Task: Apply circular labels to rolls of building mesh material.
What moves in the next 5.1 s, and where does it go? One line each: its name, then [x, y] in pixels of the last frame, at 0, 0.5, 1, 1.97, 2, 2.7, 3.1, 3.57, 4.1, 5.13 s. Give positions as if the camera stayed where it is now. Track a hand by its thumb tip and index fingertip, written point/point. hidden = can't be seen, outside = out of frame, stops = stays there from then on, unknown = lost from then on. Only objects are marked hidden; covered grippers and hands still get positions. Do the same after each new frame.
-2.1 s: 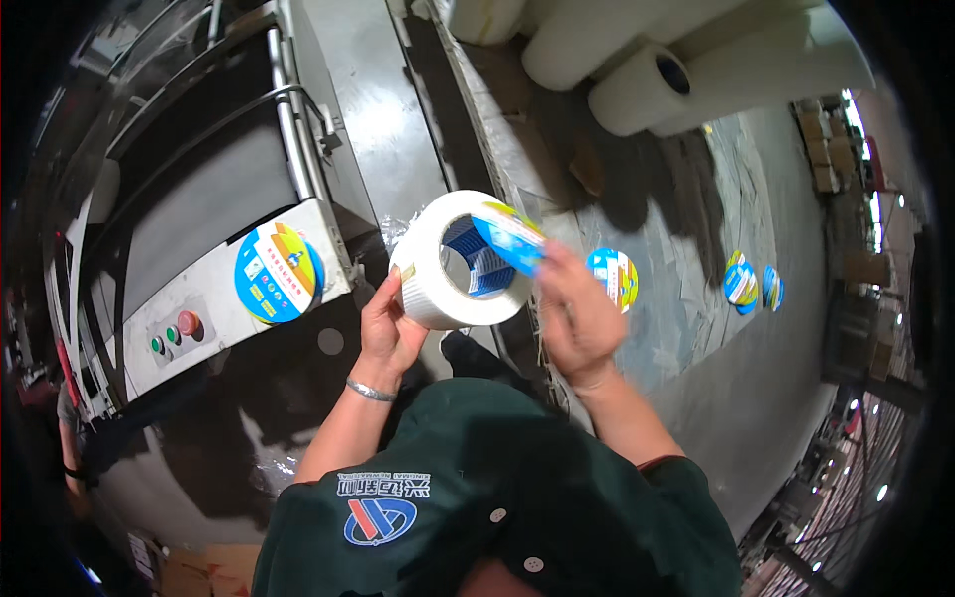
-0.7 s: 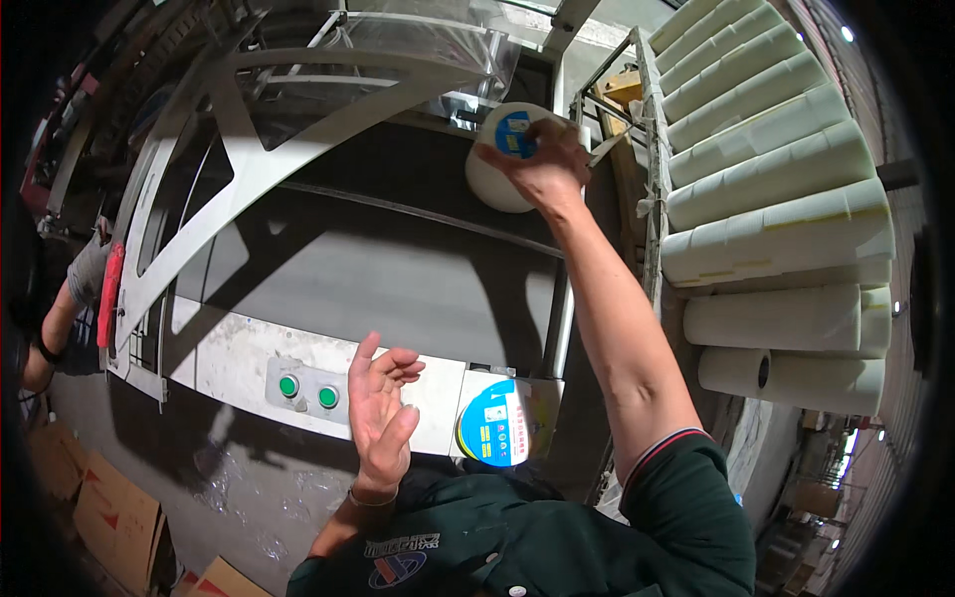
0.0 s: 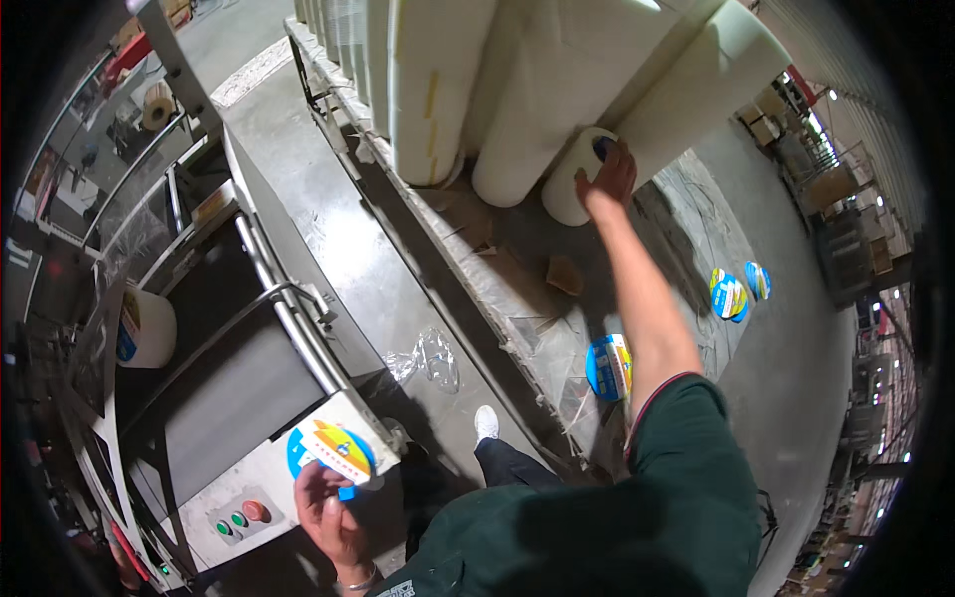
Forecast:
white mesh roll: [595, 158] [585, 367] [548, 424] [431, 420] [422, 424] [167, 311] [155, 300] [153, 319] [153, 319] hidden
round blue and yellow label: hidden hidden [638, 360] [425, 466] [405, 472] [136, 319] [134, 297] [133, 315] [133, 315] hidden
white mesh roll: [569, 197] [569, 197] [569, 197] [569, 197] [569, 197] [569, 197] [569, 197] [567, 182] [550, 378] [515, 416]
left hand: [327, 501]/[309, 460] [622, 383]/[606, 323] [508, 413]/[542, 405] [357, 470]/[394, 433] [341, 476]/[379, 437] [163, 503]/[180, 465] [174, 515]/[180, 475] [278, 495]/[279, 463] [588, 369]/[564, 310] [478, 426]/[511, 420]
right hand: [575, 165]/[593, 145] [647, 351]/[628, 332] [598, 367]/[592, 358] [460, 484]/[426, 479] [445, 494]/[408, 488] [146, 367]/[131, 317] [120, 349]/[124, 289] [527, 179]/[543, 160] [608, 354]/[585, 328] [609, 399]/[611, 387]

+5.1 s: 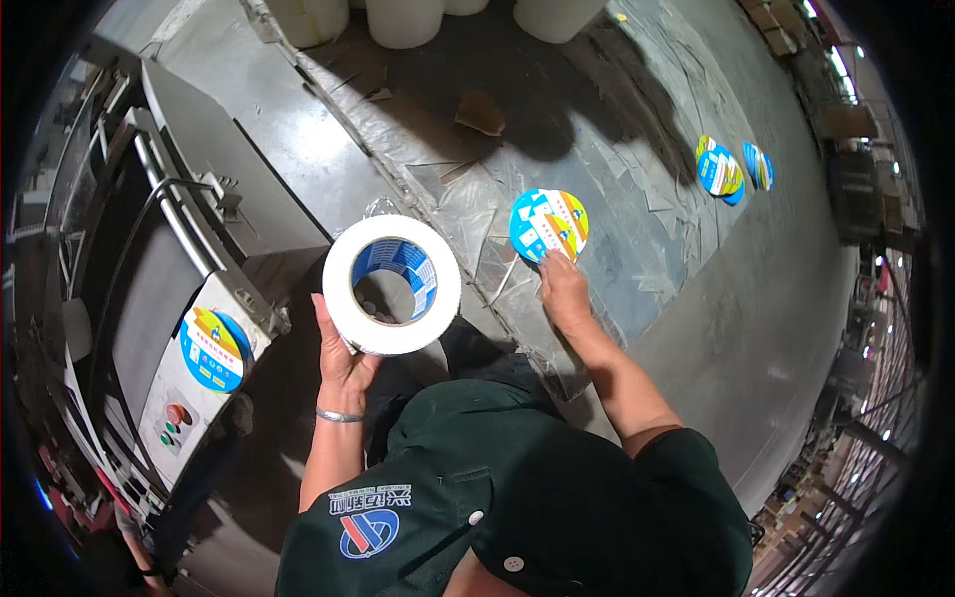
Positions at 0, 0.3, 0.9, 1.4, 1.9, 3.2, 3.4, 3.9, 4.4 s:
white mesh roll: [391, 285] [370, 281] [189, 358] [58, 243] [65, 288] [65, 288] [65, 288] hidden hidden
round blue and yellow label: [548, 225] [500, 242] [135, 387] [41, 247] [34, 282] hidden hidden hidden hidden
white mesh roll: hidden hidden hidden hidden hidden [367, 362] [346, 341] [362, 315] [329, 311]
round blue and yellow label: hidden hidden hidden hidden hidden [529, 250] [529, 250] [551, 252] [232, 398]
brown cardboard scrap: [479, 112] [479, 112] [479, 112] [479, 112] [479, 112] [479, 112] [463, 125] [473, 133] [473, 133]
left hand: [303, 296]/[352, 288] [270, 307]/[317, 284] [125, 388]/[158, 341] [93, 427]/[99, 392] [102, 422]/[105, 396] [269, 372]/[299, 314] [253, 337]/[298, 319] [263, 331]/[299, 317] [229, 342]/[268, 315]
right hand: [536, 272]/[539, 256] [480, 272]/[477, 253] [178, 433]/[137, 397] [58, 264]/[54, 223] unknown

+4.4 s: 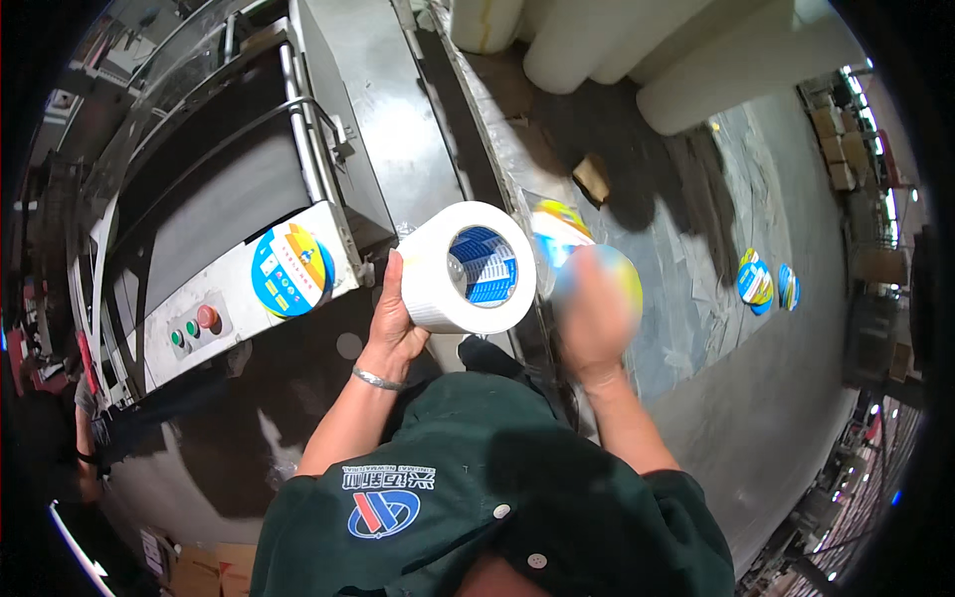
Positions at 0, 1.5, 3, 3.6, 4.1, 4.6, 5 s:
white mesh roll: [466, 269] [206, 84] [246, 65] hidden hidden hidden hidden
round blue and yellow label: [561, 242] [109, 103] hidden hidden hidden hidden hidden
white mesh roll: outside outside [557, 290] [481, 281] [412, 270] [252, 262] [163, 106]
round blue and yellow label: hidden hidden [676, 276] [606, 291] [426, 259] [224, 260] [139, 98]
left hand: [380, 250]/[424, 245] [148, 244]/[147, 226] [465, 227]/[525, 207] [417, 274]/[446, 261] [339, 271]/[374, 252] [211, 277]/[238, 245] [125, 272]/[154, 230]
right hand: [565, 294]/[564, 267] [141, 118]/[166, 85] [635, 265]/[573, 226] [593, 336]/[600, 318] [443, 309]/[409, 275] [231, 333]/[203, 263] [150, 127]/[163, 85]

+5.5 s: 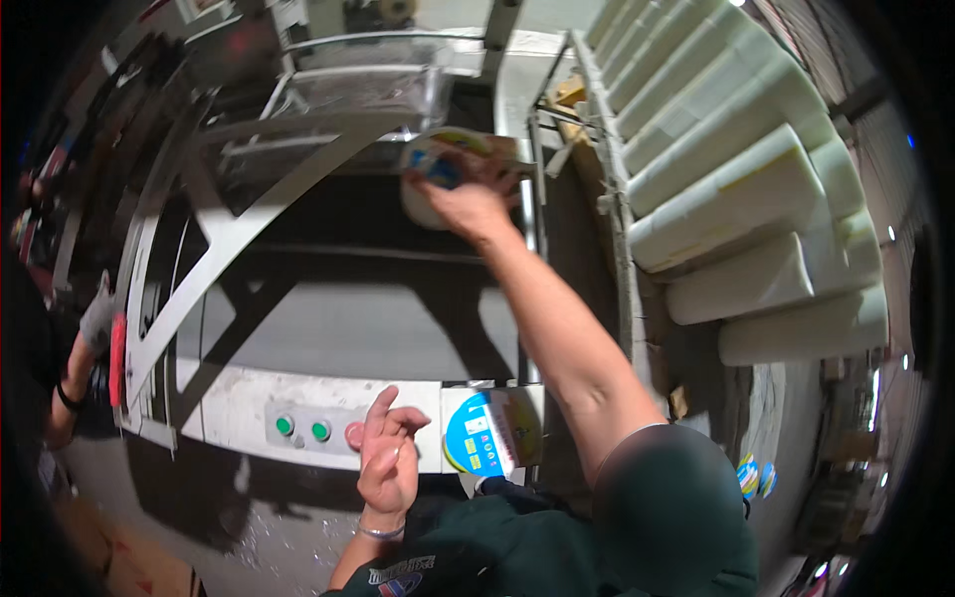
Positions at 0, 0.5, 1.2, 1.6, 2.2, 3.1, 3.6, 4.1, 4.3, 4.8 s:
white mesh roll: [445, 179] [512, 235] [512, 235] [512, 235] hidden hidden hidden hidden hidden hidden
round blue and yellow label: [445, 158] [550, 210] [550, 210] hidden hidden hidden hidden hidden hidden hidden
white mesh roll: [785, 175] [785, 175] [843, 213] [739, 461] [621, 469] [587, 451] [495, 262] [447, 170] [432, 179] [432, 179]
round blue and yellow label: hidden hidden [760, 503] [760, 503] [685, 480] [642, 466] [535, 253] [446, 155] [434, 161] [434, 161]
left hand: [385, 458]/[387, 387] [481, 479]/[484, 432] [756, 493]/[780, 457] [787, 495]/[789, 429] [649, 467]/[650, 465] [580, 454]/[590, 438] [518, 425]/[462, 365] [435, 430]/[397, 378] [431, 441]/[406, 397] [596, 455]/[592, 433]
right hand: [399, 183]/[445, 151] [859, 268]/[862, 247] [857, 257]/[866, 238] [802, 453]/[786, 445] [668, 494]/[687, 481] [644, 508]/[653, 485] [508, 315]/[542, 270] [408, 179]/[445, 154] [601, 136]/[599, 105] [753, 166]/[762, 165]

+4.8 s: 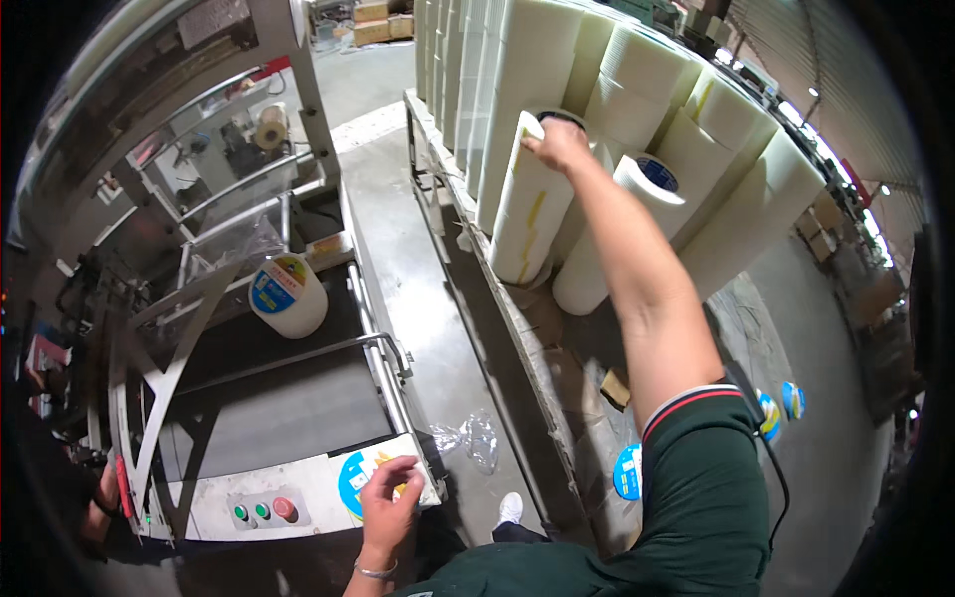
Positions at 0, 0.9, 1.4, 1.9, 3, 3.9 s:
white mesh roll: [549, 146] [563, 399] [544, 427] [555, 424] [610, 487] [504, 496]
round blue and yellow label: [631, 472] [631, 472] [631, 472] [631, 472] [661, 464] [524, 504]
left hand: [411, 480]/[404, 462] [564, 488]/[532, 422] [516, 478]/[533, 451] [539, 469]/[547, 456] [591, 468]/[598, 468] [429, 481]/[469, 465]
right hand: [516, 140]/[536, 131] [646, 424]/[619, 417] [568, 503]/[576, 469] [575, 485]/[574, 461] [659, 488]/[663, 474] [523, 543]/[533, 509]

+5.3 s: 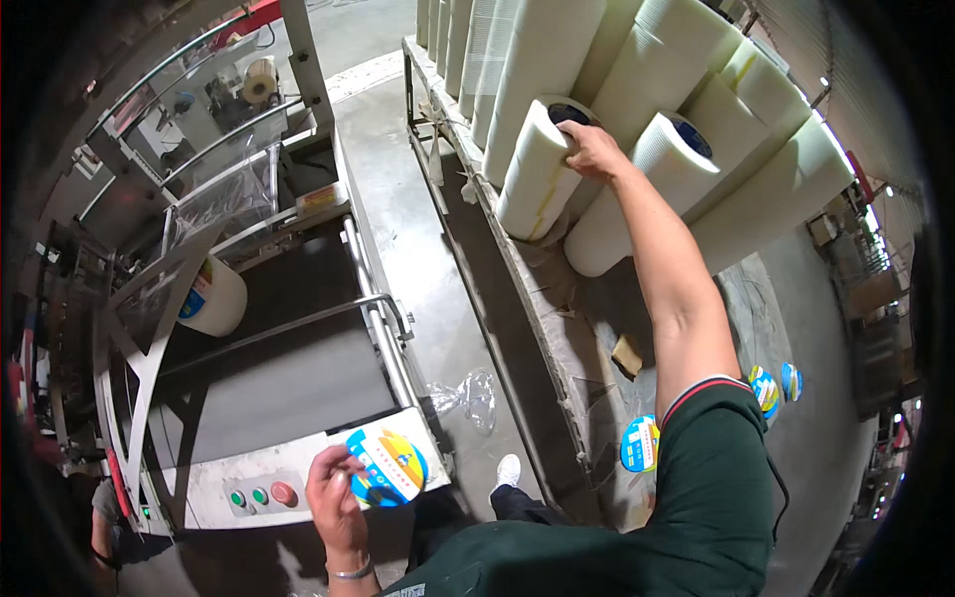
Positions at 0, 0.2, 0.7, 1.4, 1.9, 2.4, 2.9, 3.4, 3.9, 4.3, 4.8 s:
white mesh roll: [555, 140] [540, 171] [589, 406] [570, 388] [561, 389] [546, 434] [554, 453] [576, 445] [530, 447] [476, 446] [324, 307]
round blue and yellow label: [642, 443] [642, 443] [642, 443] [642, 443] [642, 443] [642, 443] [647, 440] [641, 435] [553, 442] [506, 436] [344, 285]
left hand: [340, 473]/[346, 445] [479, 431]/[471, 395] [585, 420]/[623, 369] [561, 413]/[586, 395] [590, 437]/[529, 413] [569, 433]/[554, 425] [573, 440]/[563, 440] [566, 442]/[575, 435] [482, 459]/[512, 441] [389, 460]/[425, 438] [180, 430]/[194, 403]
right hand: [562, 162]/[559, 124] [597, 217]/[582, 187] [697, 422]/[664, 383] [616, 476]/[607, 426] [600, 437]/[588, 410] [585, 461]/[572, 437] [643, 456]/[662, 436] [664, 454]/[667, 444] [597, 502]/[592, 485] [487, 529]/[488, 487] [286, 360]/[289, 316]

